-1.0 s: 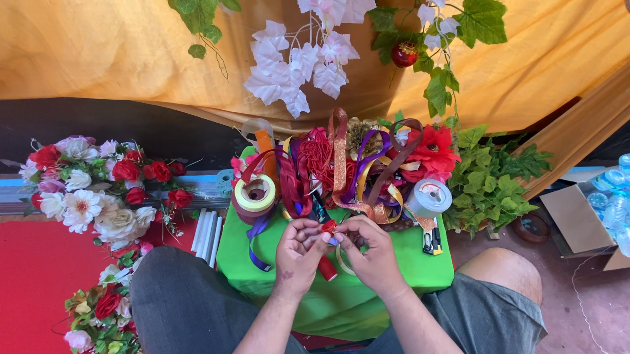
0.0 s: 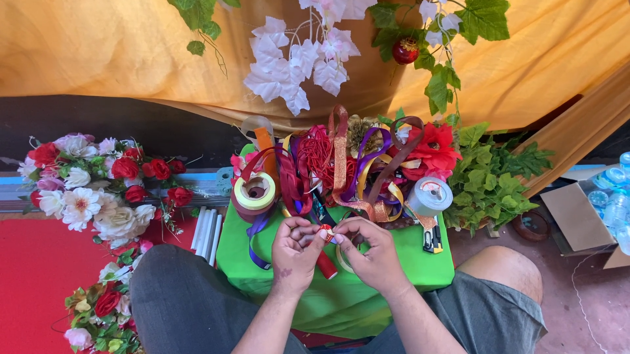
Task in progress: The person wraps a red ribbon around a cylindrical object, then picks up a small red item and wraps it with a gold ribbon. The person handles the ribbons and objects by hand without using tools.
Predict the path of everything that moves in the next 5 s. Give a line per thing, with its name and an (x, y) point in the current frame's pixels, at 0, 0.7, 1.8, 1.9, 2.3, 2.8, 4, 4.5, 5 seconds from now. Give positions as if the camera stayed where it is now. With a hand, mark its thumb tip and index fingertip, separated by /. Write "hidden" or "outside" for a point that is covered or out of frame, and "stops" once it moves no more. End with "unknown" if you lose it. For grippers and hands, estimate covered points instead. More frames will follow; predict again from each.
left hand: (324, 232)/(308, 225) (324, 232)/(308, 228) (326, 233)/(314, 229) (335, 241)/(319, 228) (335, 238)/(316, 226) (328, 234)/(314, 225) (325, 236)/(310, 228) (327, 232)/(324, 226) (327, 232)/(317, 220)

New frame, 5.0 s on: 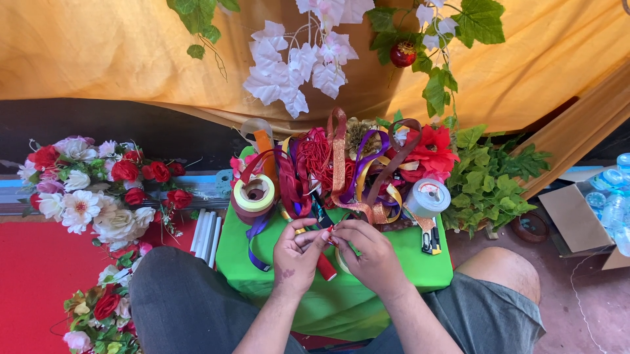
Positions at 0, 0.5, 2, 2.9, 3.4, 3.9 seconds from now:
small red ribbon piece with gold print: (329, 233) (330, 234) (332, 238) (316, 230) stops
left hand: (326, 234)/(316, 222) (324, 234)/(312, 223) (324, 234)/(309, 229) (310, 227)/(302, 219) stops
right hand: (334, 239)/(332, 234) (335, 237)/(334, 233) (350, 226)/(349, 220) (366, 221)/(355, 222) (355, 232)/(351, 221) (343, 257)/(349, 246)

